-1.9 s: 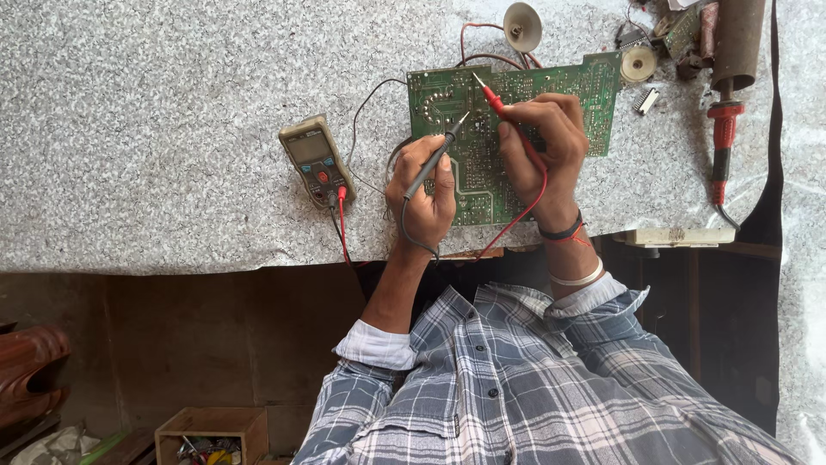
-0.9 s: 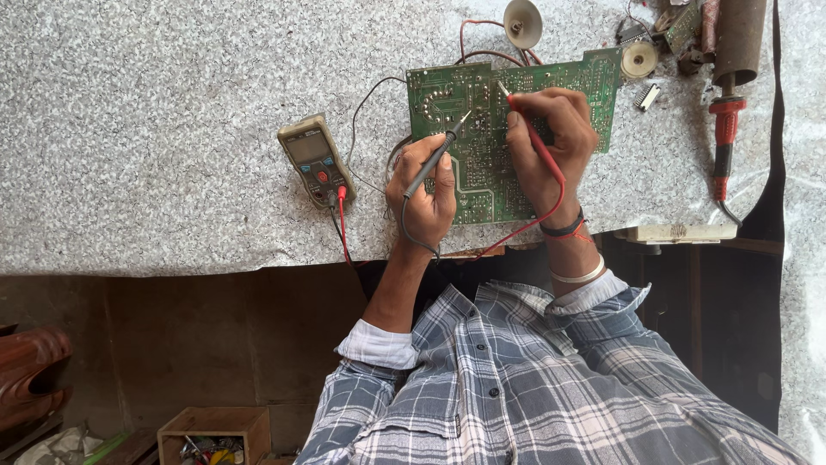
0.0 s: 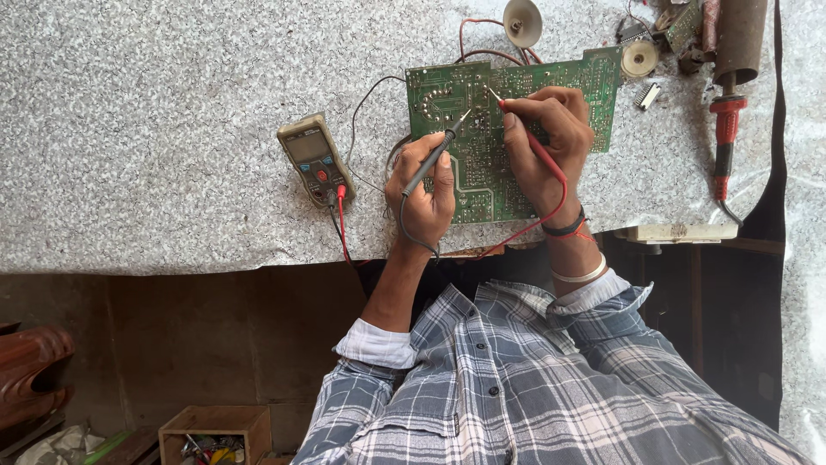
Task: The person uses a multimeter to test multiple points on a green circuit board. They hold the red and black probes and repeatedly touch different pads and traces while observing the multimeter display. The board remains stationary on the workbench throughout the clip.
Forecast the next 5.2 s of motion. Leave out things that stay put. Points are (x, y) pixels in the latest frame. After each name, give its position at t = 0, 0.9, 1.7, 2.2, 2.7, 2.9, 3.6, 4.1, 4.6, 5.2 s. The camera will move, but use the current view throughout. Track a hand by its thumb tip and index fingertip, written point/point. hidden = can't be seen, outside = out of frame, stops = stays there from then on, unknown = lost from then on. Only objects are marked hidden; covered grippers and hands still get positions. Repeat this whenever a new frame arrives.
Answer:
red multimeter probe: (529, 134) (537, 136) (530, 149) (523, 150) (524, 147) (523, 147) (517, 141) stops
right hand: (509, 118)/(507, 104) (521, 117)/(516, 109) (508, 129)/(507, 122) (504, 132)/(502, 122) (507, 130)/(503, 121) (505, 129)/(501, 119) (503, 122)/(503, 110) (502, 123)/(504, 108) (509, 115)/(509, 103) (504, 121)/(503, 109)

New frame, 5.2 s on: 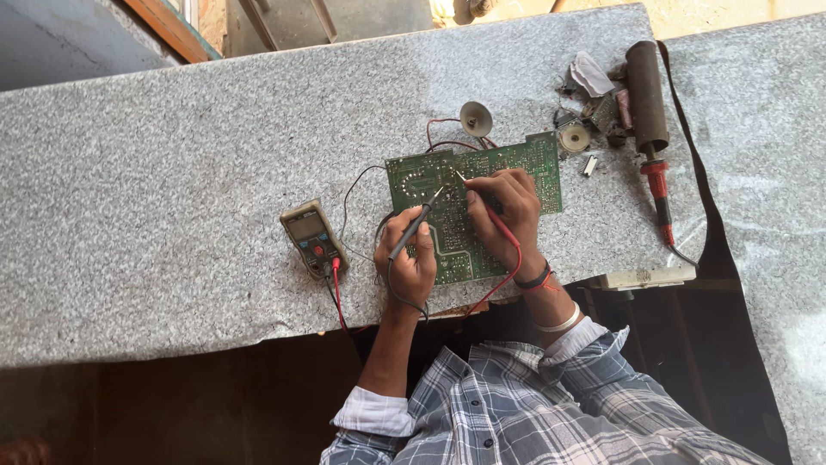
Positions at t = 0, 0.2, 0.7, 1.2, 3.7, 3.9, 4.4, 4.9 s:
red multimeter probe: (488, 209) (490, 208) (489, 210) (508, 199) (438, 219) stops
left hand: (422, 223)/(417, 210) (423, 224)/(418, 211) (424, 223)/(420, 210) (423, 221)/(420, 207) (441, 224)/(436, 202) stops
right hand: (473, 194)/(471, 185) (476, 191)/(474, 180) (474, 196)/(471, 187) (486, 185)/(508, 181) unknown

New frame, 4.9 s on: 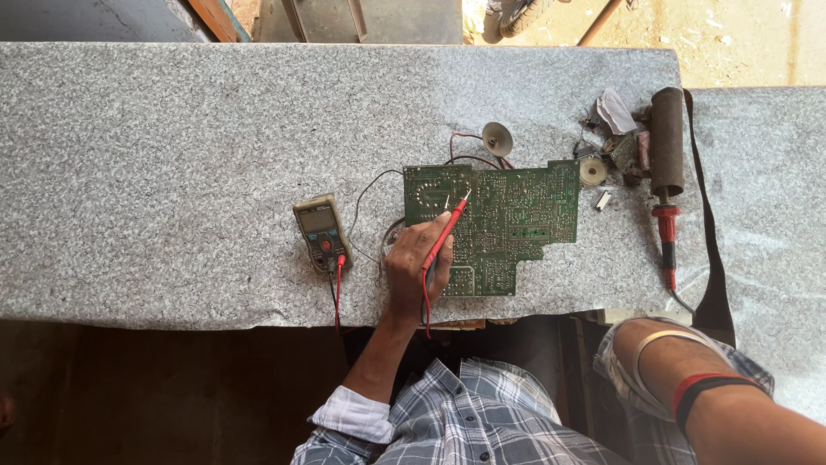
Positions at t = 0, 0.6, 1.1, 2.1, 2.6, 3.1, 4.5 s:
red multimeter probe: (447, 231) (446, 231) (453, 237) (505, 222) (503, 219) (511, 232) (506, 236)
right hand: outside/(817, 455) (556, 302)/(550, 261) (458, 236)/(455, 201) (501, 219)/(503, 208) (494, 214)/(498, 202) (502, 225)/(499, 216) (497, 226)/(494, 218)

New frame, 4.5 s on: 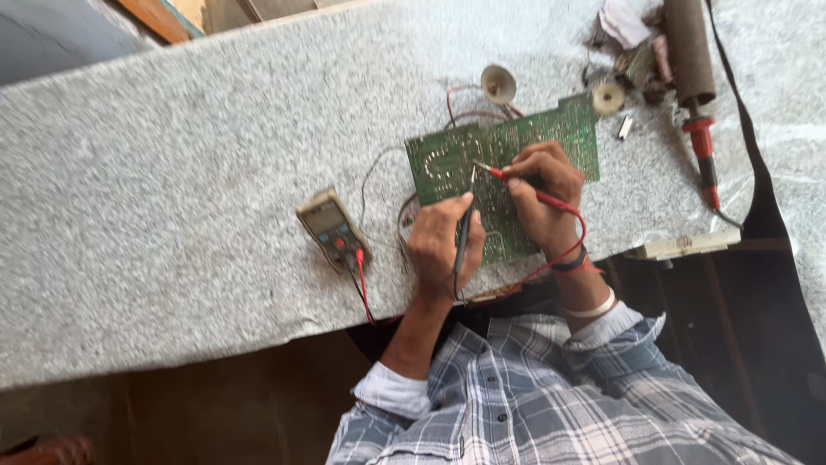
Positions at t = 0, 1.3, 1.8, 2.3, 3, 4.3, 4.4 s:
red multimeter probe: (527, 190) (504, 91) (496, 114) (493, 106) (496, 84) (496, 92) (496, 94)
black multimeter probe: (466, 220) (455, 170) (430, 141) (409, 85) (398, 105) (412, 113) (412, 113)
green circuit board: (505, 185) (481, 138) (476, 121) stops
left hand: (475, 214)/(468, 196) (460, 153)/(451, 145) (440, 109)/(435, 108) (440, 59)/(422, 72) (419, 68)/(410, 75) (431, 79)/(422, 82) (429, 81)/(420, 84)
right hand: (515, 181)/(510, 174) (492, 83)/(470, 76) (473, 102)/(469, 91) (465, 92)/(460, 83) (472, 70)/(470, 66) (471, 84)/(469, 74) (471, 84)/(469, 74)

